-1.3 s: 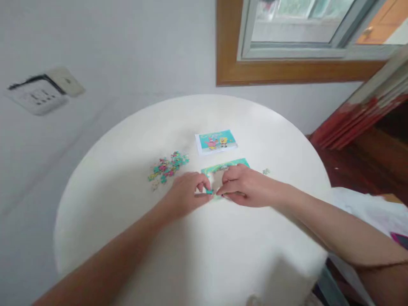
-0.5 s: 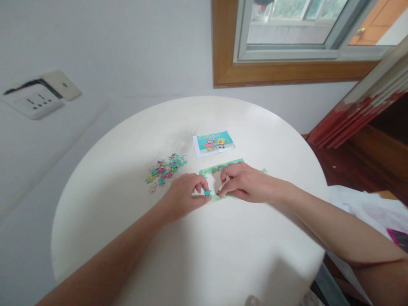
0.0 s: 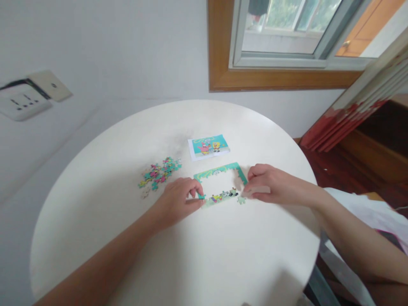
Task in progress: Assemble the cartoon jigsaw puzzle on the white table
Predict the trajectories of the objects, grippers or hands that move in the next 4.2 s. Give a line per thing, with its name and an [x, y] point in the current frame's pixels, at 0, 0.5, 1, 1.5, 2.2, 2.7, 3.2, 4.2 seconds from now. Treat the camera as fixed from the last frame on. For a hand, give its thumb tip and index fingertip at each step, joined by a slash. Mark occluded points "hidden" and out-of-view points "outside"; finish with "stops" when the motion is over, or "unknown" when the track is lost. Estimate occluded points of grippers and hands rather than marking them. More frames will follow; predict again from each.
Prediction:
pale green jigsaw piece: [242, 200] [242, 199] [245, 196] [247, 185] [238, 187] [236, 189] [236, 189] [251, 182]
left hand: [200, 201]/[200, 197] [201, 199]/[199, 197] [202, 199]/[200, 196] [202, 199]/[200, 196] [227, 210]/[236, 196] stops
right hand: [253, 196]/[245, 197] [248, 203]/[243, 199] [250, 198]/[245, 195] [250, 183]/[243, 181] [241, 185]/[243, 186] [240, 186]/[242, 188] [240, 185]/[243, 189] [255, 185]/[249, 182]

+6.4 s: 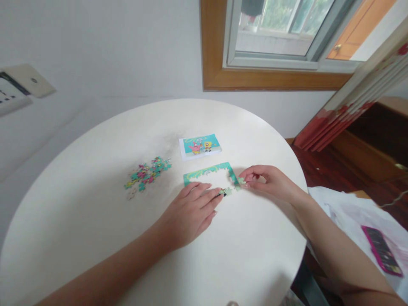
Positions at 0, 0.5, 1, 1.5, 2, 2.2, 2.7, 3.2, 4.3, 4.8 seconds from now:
pale green jigsaw piece: [242, 181] [236, 187] [237, 186] [237, 184] [238, 187] stops
left hand: [216, 212]/[224, 200] [216, 212]/[224, 200] [216, 212]/[224, 199] [215, 212]/[224, 199] [227, 213]/[236, 194] [227, 212]/[235, 194] [228, 213]/[237, 195] [230, 212]/[237, 195] [190, 212]/[186, 176] [190, 206]/[188, 175]
right hand: [245, 184]/[240, 180] [235, 193]/[232, 186] [237, 192]/[232, 185] [243, 185]/[237, 182] [246, 187]/[242, 188] stops

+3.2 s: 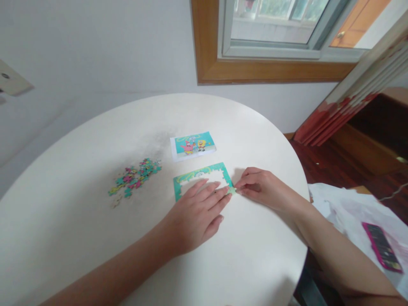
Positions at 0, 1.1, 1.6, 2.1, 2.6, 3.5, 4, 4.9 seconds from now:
left hand: [224, 218]/[232, 199] [181, 219]/[176, 180] [181, 213]/[178, 179] [182, 214]/[177, 177] [181, 213]/[177, 177] [180, 215]/[175, 177] [176, 210]/[172, 179] [173, 206]/[172, 180]
right hand: [241, 191]/[235, 192] [240, 192]/[238, 193] [239, 192]/[238, 194] [237, 176]/[225, 164] [236, 199]/[218, 158] [230, 189]/[217, 153] [233, 168]/[221, 153] [231, 166]/[223, 155]

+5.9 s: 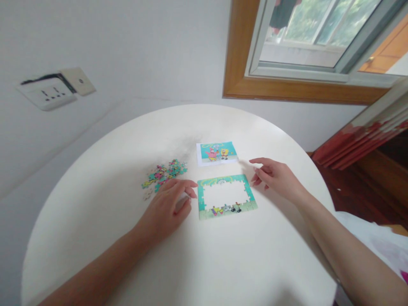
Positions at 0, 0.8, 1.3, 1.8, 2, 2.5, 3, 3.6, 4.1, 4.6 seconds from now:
left hand: [186, 199]/[195, 191] [202, 219]/[202, 180] [204, 219]/[202, 181] [204, 218]/[202, 181] [204, 219]/[203, 183] stops

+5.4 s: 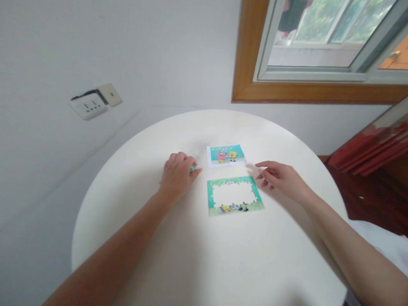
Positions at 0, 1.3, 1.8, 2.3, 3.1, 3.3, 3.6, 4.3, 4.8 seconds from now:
teal jigsaw piece: [193, 169] [214, 170] [220, 174] [228, 175] [241, 173] [238, 178] stops
left hand: [199, 169]/[195, 167] [213, 167]/[212, 180] [218, 168]/[218, 181] [219, 171]/[221, 176] [214, 179]/[220, 177] stops
right hand: [262, 174]/[256, 168] [236, 183]/[231, 182] [226, 179]/[223, 181] [232, 175]/[230, 176] [245, 176]/[239, 176] [245, 178]/[238, 180] stops

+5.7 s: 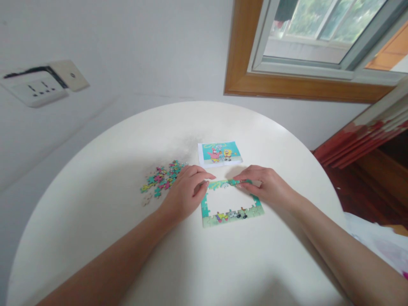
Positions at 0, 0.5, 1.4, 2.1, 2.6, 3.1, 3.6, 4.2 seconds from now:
teal jigsaw piece: [233, 182] [234, 182] [237, 179] [241, 170] [240, 171] [210, 172] [183, 179] [183, 179]
left hand: [206, 182]/[213, 180] [207, 181]/[214, 180] [206, 182]/[213, 180] [206, 183]/[214, 180] [151, 162]/[158, 159] [159, 170]/[161, 166] [167, 168]/[170, 162] [177, 169]/[181, 164]
right hand: [241, 184]/[232, 181] [245, 182]/[234, 181] [244, 179]/[239, 179] [246, 170]/[241, 170] [243, 171]/[240, 169] [215, 171]/[212, 170] [188, 170]/[183, 162] [189, 167]/[186, 166]

